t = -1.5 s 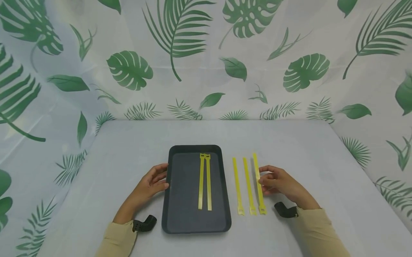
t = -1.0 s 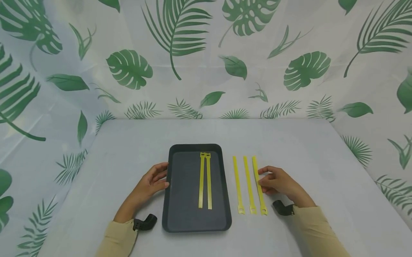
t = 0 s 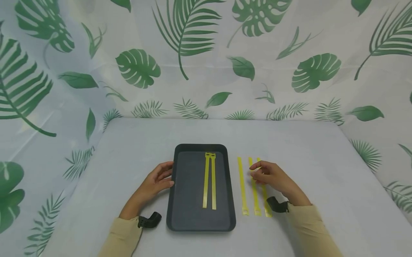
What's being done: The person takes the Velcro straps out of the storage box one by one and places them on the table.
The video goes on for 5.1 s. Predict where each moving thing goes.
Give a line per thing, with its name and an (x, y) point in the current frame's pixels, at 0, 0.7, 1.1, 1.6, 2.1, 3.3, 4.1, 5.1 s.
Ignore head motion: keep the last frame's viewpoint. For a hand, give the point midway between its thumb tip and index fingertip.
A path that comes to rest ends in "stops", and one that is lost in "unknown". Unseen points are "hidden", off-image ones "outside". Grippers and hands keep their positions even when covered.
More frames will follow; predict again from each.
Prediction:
yellow Velcro strap: (206, 180) (206, 180) (206, 180) (206, 180) (206, 180) (205, 181) (197, 172) (199, 155)
right hand: (257, 172) (242, 167) (234, 164) (222, 164) (212, 166) (212, 171) (208, 165) (207, 165)

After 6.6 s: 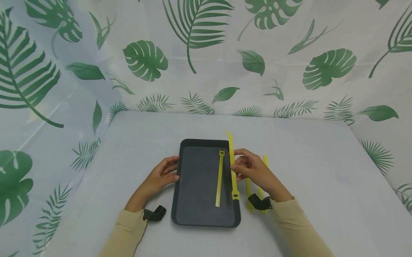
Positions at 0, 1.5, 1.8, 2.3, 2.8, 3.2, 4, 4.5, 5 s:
yellow Velcro strap: (232, 166) (267, 171) (272, 174) (279, 183) (279, 185) (279, 185) (272, 164) stops
right hand: (238, 161) (270, 167) (276, 170) (283, 178) (285, 181) (285, 180) (271, 172) (260, 169) (248, 166)

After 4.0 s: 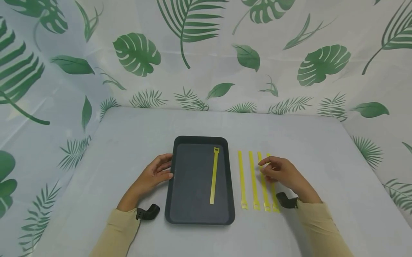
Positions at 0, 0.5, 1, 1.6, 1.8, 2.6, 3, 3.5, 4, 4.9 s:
yellow Velcro strap: (214, 176) (214, 176) (214, 176) (214, 176) (214, 176) (214, 176) (214, 176) (214, 176) (211, 176) (215, 160)
right hand: (266, 168) (255, 166) (243, 163) (233, 161) (229, 161) (218, 167) (220, 166) (221, 167) (222, 166) (220, 161)

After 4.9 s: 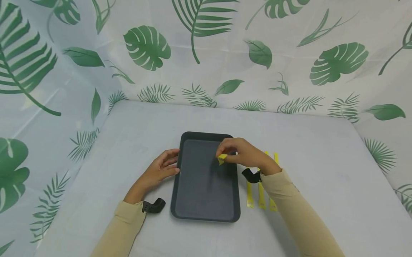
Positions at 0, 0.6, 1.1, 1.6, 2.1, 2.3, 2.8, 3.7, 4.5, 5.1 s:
yellow Velcro strap: (221, 158) (224, 152) (229, 157) (235, 163) (240, 166) (243, 167) (247, 169) (259, 172) (276, 176) (287, 180)
right hand: (227, 158) (229, 154) (236, 155) (241, 159) (247, 162) (249, 163) (253, 165) (265, 167) (282, 172) (292, 177)

